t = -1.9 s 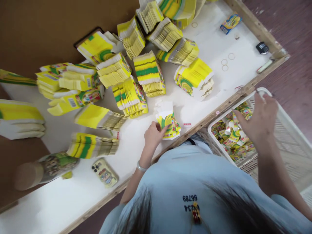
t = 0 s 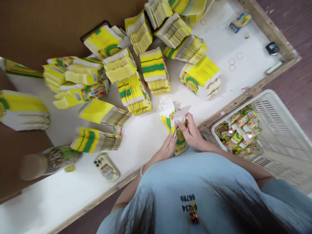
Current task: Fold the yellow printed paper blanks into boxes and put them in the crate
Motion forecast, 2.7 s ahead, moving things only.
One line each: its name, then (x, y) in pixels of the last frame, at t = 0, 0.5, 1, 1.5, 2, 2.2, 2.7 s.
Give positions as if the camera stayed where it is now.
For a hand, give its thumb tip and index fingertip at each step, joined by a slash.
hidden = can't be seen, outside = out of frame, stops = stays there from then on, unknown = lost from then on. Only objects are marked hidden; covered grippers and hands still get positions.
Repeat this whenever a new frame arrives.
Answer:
yellow printed paper box blank: (180, 133) (181, 133) (183, 137) (184, 141) (183, 138) (194, 131) hidden
yellow printed paper box blank: (167, 115) (167, 115) (167, 115) (167, 115) (167, 115) (172, 121) (167, 128)
right hand: (179, 123)/(179, 116) (185, 120)/(180, 114) (183, 128)/(182, 128) (185, 139)/(180, 128) (183, 133)/(175, 124) (201, 121)/(194, 117) (204, 115)/(202, 106)

